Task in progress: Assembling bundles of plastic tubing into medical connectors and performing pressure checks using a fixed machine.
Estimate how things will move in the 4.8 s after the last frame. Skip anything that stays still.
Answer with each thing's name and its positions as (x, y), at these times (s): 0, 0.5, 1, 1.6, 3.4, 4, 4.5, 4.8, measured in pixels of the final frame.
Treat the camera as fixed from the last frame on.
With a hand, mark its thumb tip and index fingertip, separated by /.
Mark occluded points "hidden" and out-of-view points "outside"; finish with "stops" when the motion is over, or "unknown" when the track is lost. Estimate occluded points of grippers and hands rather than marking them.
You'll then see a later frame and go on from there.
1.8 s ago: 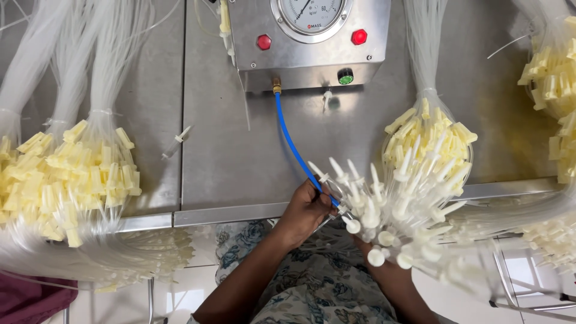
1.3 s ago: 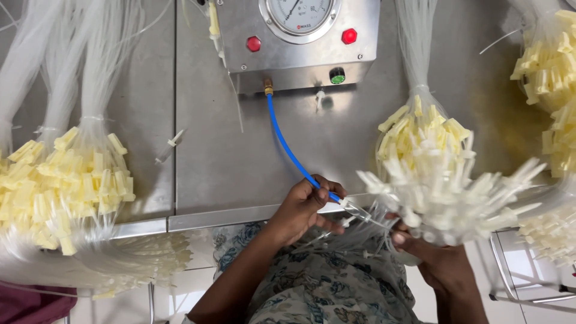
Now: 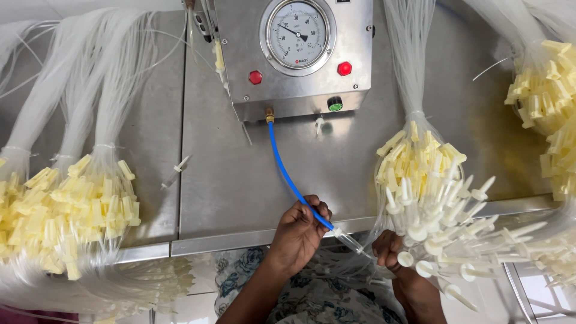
clear tubing bundle with white spike connectors: (443, 229) (434, 231) (431, 226) (429, 224) hidden (436, 239) stops
left hand: (309, 207)/(319, 204) (308, 208)/(322, 209) (309, 209)/(323, 209) (309, 209)/(323, 210) (322, 223)/(317, 215) (318, 211)/(313, 212) stops

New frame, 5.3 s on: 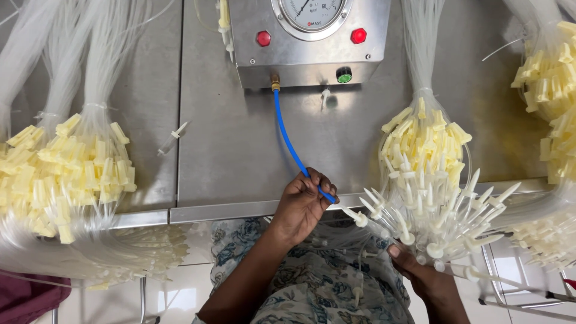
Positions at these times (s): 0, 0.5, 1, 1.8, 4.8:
clear tubing bundle with white spike connectors: (434, 214) (427, 205) (446, 201) (428, 204) hidden
left hand: (317, 182)/(317, 185) (321, 183)/(319, 186) (322, 184)/(318, 190) (323, 185)/(324, 190) (326, 194)/(321, 196)
right hand: (394, 249)/(402, 232) (380, 230)/(383, 221) (399, 235)/(401, 217) (369, 220)/(369, 215) unknown

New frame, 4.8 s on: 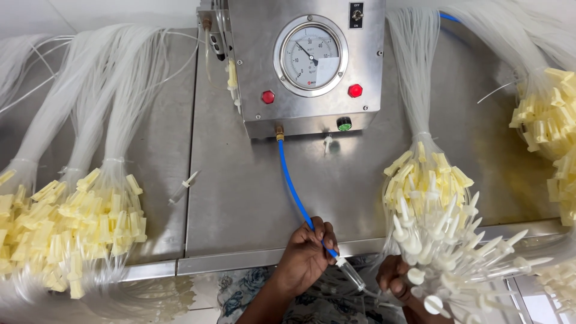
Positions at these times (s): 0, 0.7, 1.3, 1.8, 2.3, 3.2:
clear tubing bundle with white spike connectors: hidden (428, 233) (394, 246) (391, 230) (422, 228) (392, 226)

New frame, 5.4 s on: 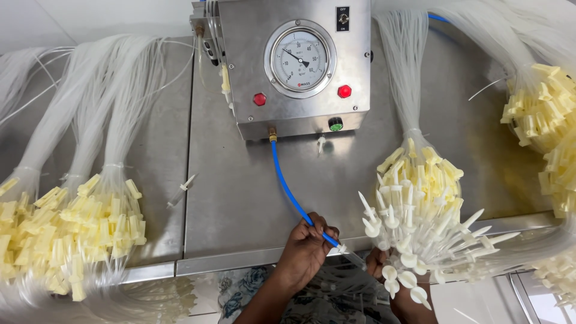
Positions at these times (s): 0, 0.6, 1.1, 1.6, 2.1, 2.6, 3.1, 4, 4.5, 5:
clear tubing bundle with white spike connectors: hidden hidden hidden (421, 229) (428, 222) (401, 229) (383, 233) (431, 223) (423, 239) (402, 241)
left hand: (325, 228)/(319, 234) (325, 230)/(320, 235) (326, 229)/(322, 233) (328, 232)/(321, 235) (327, 232)/(321, 237) (332, 236)/(327, 233) (323, 222)/(330, 226) (327, 227)/(324, 232) stops

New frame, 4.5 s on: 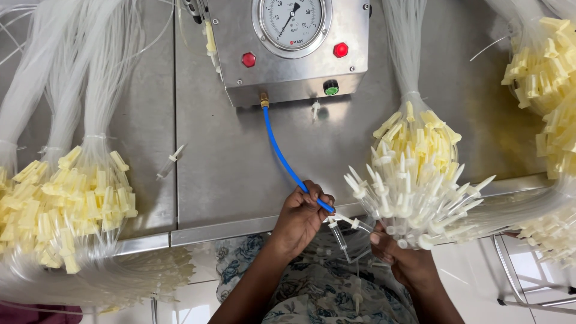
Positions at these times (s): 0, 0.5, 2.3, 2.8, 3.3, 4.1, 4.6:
clear tubing bundle with white spike connectors: (414, 205) (393, 208) hidden hidden (404, 198) (420, 191) (417, 191)
right hand: (374, 238)/(380, 228) (360, 231)/(360, 221) unknown

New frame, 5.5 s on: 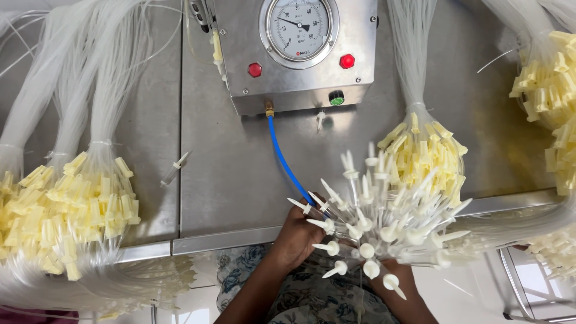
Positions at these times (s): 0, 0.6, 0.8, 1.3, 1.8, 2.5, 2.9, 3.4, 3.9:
clear tubing bundle with white spike connectors: hidden hidden (387, 217) (404, 212) (438, 216) (425, 213) (421, 224) (435, 231) (451, 232)
left hand: (326, 217)/(325, 210) (326, 223)/(315, 212) (325, 222)/(320, 206) (327, 218)/(320, 212) (346, 268)/(346, 272) (330, 203)/(345, 204) (375, 223)/(370, 199) (404, 253)/(400, 200) (297, 202)/(277, 173)

